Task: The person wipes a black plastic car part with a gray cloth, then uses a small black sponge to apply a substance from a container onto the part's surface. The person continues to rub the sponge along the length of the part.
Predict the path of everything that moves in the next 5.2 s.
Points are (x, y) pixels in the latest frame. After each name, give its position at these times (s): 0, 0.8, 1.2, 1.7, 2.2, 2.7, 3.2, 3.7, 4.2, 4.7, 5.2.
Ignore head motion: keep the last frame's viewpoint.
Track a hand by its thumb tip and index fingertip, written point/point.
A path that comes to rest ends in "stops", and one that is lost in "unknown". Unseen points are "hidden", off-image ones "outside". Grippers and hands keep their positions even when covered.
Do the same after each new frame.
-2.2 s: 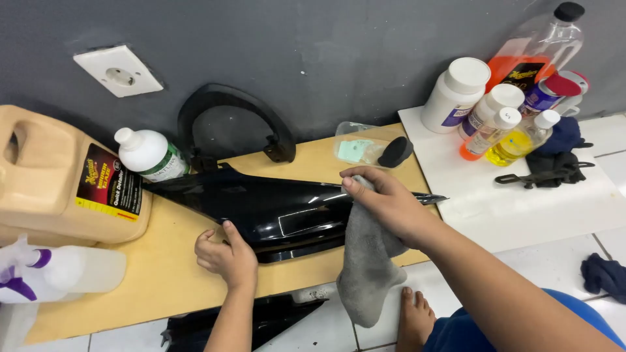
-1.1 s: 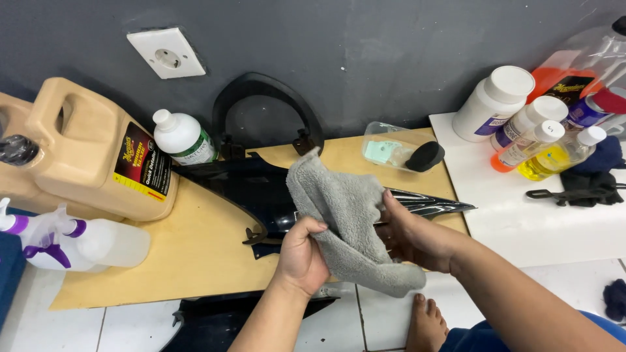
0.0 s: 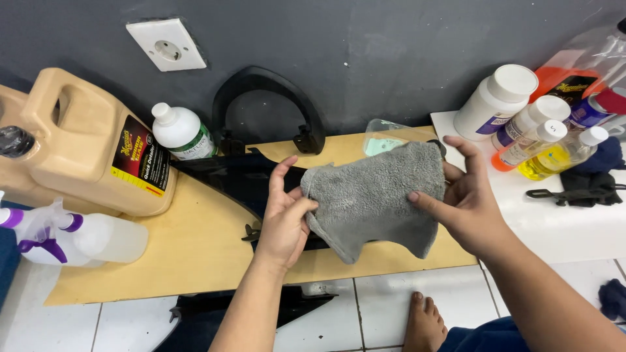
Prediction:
gray microfiber cloth: (374, 199) (389, 212) (391, 243) (390, 242) (384, 254) (384, 255) (388, 251) (401, 251) (414, 249) stops
glossy black plastic body panel: (252, 186) (252, 186) (252, 186) (296, 193) (290, 190) (291, 191) (298, 186) (316, 193) (326, 193) stops
left hand: (315, 204)/(297, 159) (337, 203)/(330, 184) (385, 230)/(384, 227) (301, 212)/(240, 193) (292, 222)/(263, 215) (277, 221)/(270, 228) (291, 223)/(268, 228) (298, 246)/(258, 227) stops
right hand: (412, 199)/(442, 139) (438, 185)/(429, 175) (382, 198)/(392, 165) (392, 197)/(385, 179) (369, 217)/(369, 187) (371, 223)/(373, 194) (378, 214)/(381, 184) (391, 210)/(396, 181) (407, 210)/(416, 182) (410, 212)/(412, 186) (408, 208)/(412, 186)

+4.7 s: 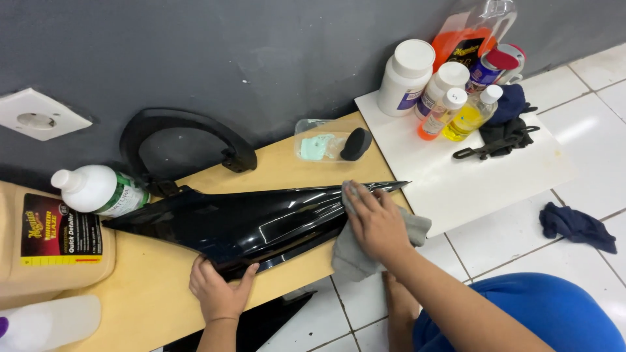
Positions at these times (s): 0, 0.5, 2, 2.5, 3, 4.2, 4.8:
gray microfiber cloth: (358, 244) (355, 245) (268, 289) (273, 267) (258, 259) (296, 270) (287, 290)
glossy black plastic body panel: (254, 225) (255, 223) (238, 218) (244, 214) (249, 211) (250, 223) (253, 222)
left hand: (255, 267)/(211, 261) (256, 265)/(211, 259) (258, 268)/(223, 258) (252, 272)/(225, 260) (241, 280)/(224, 256) (260, 267)/(220, 258) (297, 303)/(266, 260)
right hand: (347, 210)/(343, 185) (344, 207)/(342, 186) (247, 247)/(234, 229) (226, 263)/(207, 243) (195, 256)/(186, 243) (280, 223)/(280, 203) (283, 260)/(297, 228)

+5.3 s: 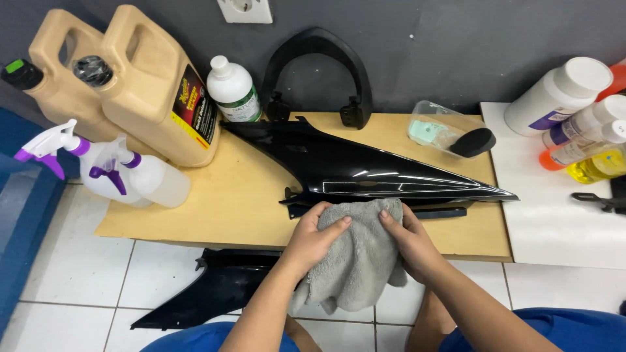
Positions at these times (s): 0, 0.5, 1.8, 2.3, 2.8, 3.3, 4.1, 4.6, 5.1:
gray microfiber cloth: (356, 252) (263, 233) (229, 221) stops
small black sponge: (472, 143) (472, 143) (472, 143) (477, 140) (463, 142) (475, 148) (474, 145) (472, 135) (459, 141)
left hand: (350, 220)/(344, 212) (248, 202)/(228, 192) (377, 218)/(381, 191) (371, 211)/(360, 183) (328, 202)/(287, 173) (329, 202)/(286, 170) (330, 201)/(287, 171) (329, 203)/(304, 189) (329, 203)/(304, 189)
right hand: (375, 209)/(379, 199) (270, 211)/(286, 189) (386, 207)/(389, 190) (465, 159)/(469, 141) (454, 159)/(469, 145) (472, 155)/(460, 155) (474, 152)/(466, 151) (468, 133)/(462, 133) (458, 146)/(454, 142)

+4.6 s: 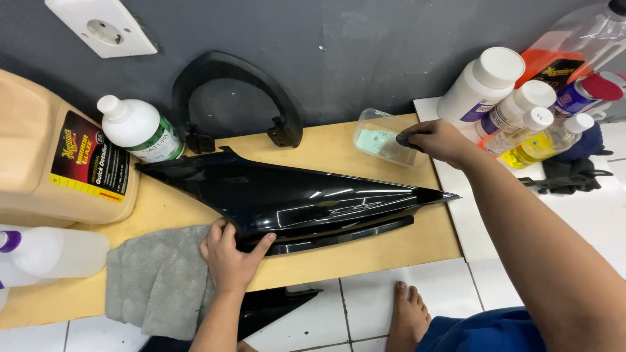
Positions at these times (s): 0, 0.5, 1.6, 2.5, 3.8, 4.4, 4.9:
small black sponge: (409, 139) (401, 143) (392, 137) (393, 137) (393, 169) (369, 191) (312, 207)
left hand: (273, 236)/(245, 224) (273, 236)/(246, 224) (274, 237)/(247, 225) (274, 237)/(248, 222) (280, 256)/(240, 224) (280, 240)/(235, 203) (277, 253)/(253, 216)
right hand: (404, 139)/(399, 138) (400, 149)/(396, 145) (392, 142)/(387, 135) (391, 144)/(387, 137) (384, 160)/(387, 156) (362, 179)/(364, 174) (312, 211)/(308, 185)

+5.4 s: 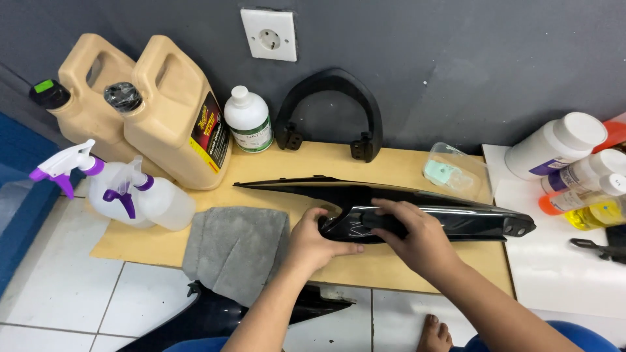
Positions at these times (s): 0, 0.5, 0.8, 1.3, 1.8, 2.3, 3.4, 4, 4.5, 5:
small black sponge: (383, 223) (371, 231) (371, 236) (380, 235) (369, 231) (380, 235) (370, 230) (374, 238) (364, 233) (368, 241)
left hand: (363, 254)/(327, 216) (331, 219)/(334, 226) (331, 215)/(334, 221) (332, 215)/(335, 221) (333, 215)/(339, 222) (331, 217)/(339, 222) (333, 223)/(343, 227) (331, 222)/(340, 225) (333, 218)/(344, 223) (336, 226)/(344, 225)
right hand: (379, 232)/(375, 209) (363, 235)/(359, 232) (363, 237)/(357, 235) (373, 234)/(367, 229) (361, 230)/(356, 225) (370, 233)/(366, 226) (357, 233)/(358, 221) (362, 238)/(359, 233) (357, 234)/(352, 222) (360, 242)/(356, 232)

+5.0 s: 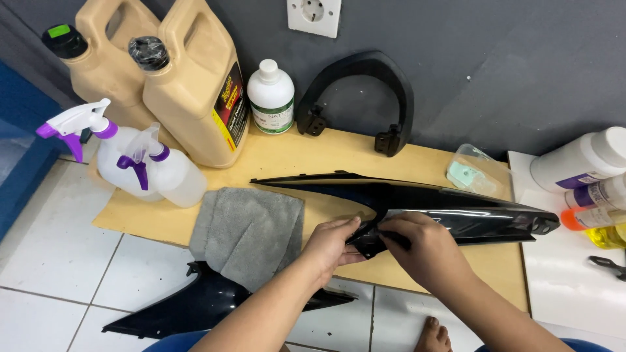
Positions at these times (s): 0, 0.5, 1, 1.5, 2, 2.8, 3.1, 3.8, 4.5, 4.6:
small black sponge: (393, 238) (374, 242) (375, 241) (378, 241) (391, 237) (406, 225) (402, 225) (404, 220) (404, 227) (414, 230)
left hand: (360, 219)/(365, 218) (360, 217)/(366, 222) (361, 215)/(367, 224) (361, 216)/(366, 224) (360, 215)/(364, 219) (356, 216)/(356, 213) (354, 215)/(355, 213) (356, 218)/(359, 219) (348, 211)/(349, 217) (346, 210)/(348, 217)
right hand: (384, 238)/(381, 227) (369, 243)/(365, 232) (369, 243)/(367, 233) (372, 244)/(369, 236) (381, 238)/(377, 230) (399, 230)/(398, 219) (395, 228)/(392, 217) (396, 225)/(395, 216) (399, 230)/(394, 218) (409, 231)/(403, 219)

